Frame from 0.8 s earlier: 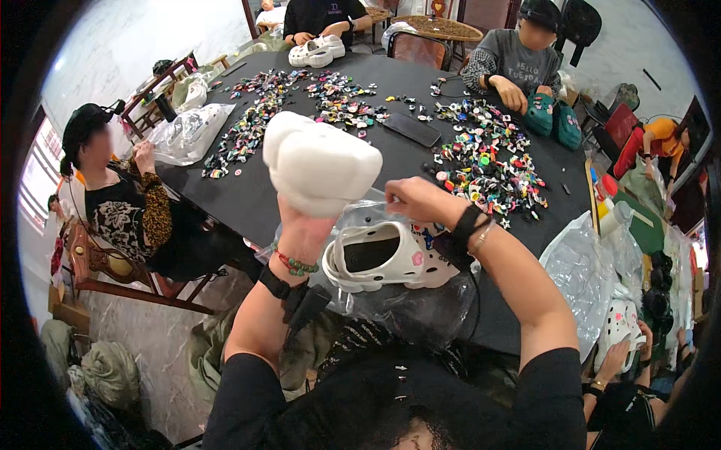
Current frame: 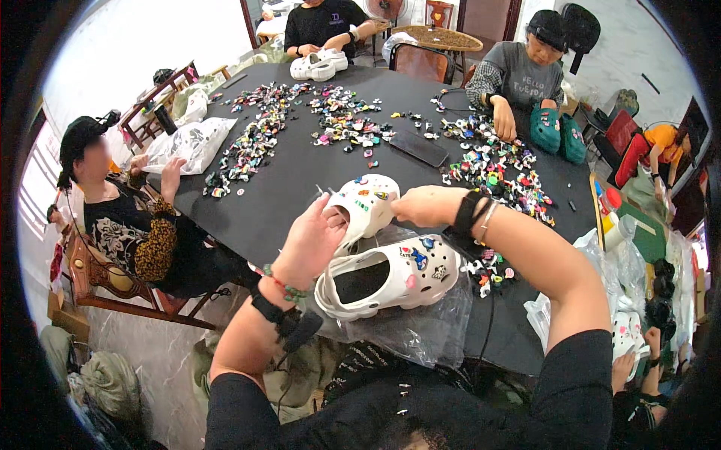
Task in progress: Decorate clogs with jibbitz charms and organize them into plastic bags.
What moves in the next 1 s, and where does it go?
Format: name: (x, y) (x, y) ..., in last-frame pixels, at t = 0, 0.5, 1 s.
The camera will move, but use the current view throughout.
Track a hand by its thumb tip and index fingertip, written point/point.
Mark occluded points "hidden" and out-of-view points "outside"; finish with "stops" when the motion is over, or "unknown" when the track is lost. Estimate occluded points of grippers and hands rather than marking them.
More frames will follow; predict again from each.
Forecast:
white clog with blue and pink charms: (389, 276) (388, 274) (375, 253)
clear plastic bag: (400, 315) (400, 315) (410, 304)
left hand: (327, 200)/(347, 204) (354, 261)/(336, 228) (340, 259)/(325, 248)
right hand: (401, 217)/(406, 215) (444, 281)/(439, 275) (435, 341)/(437, 334)

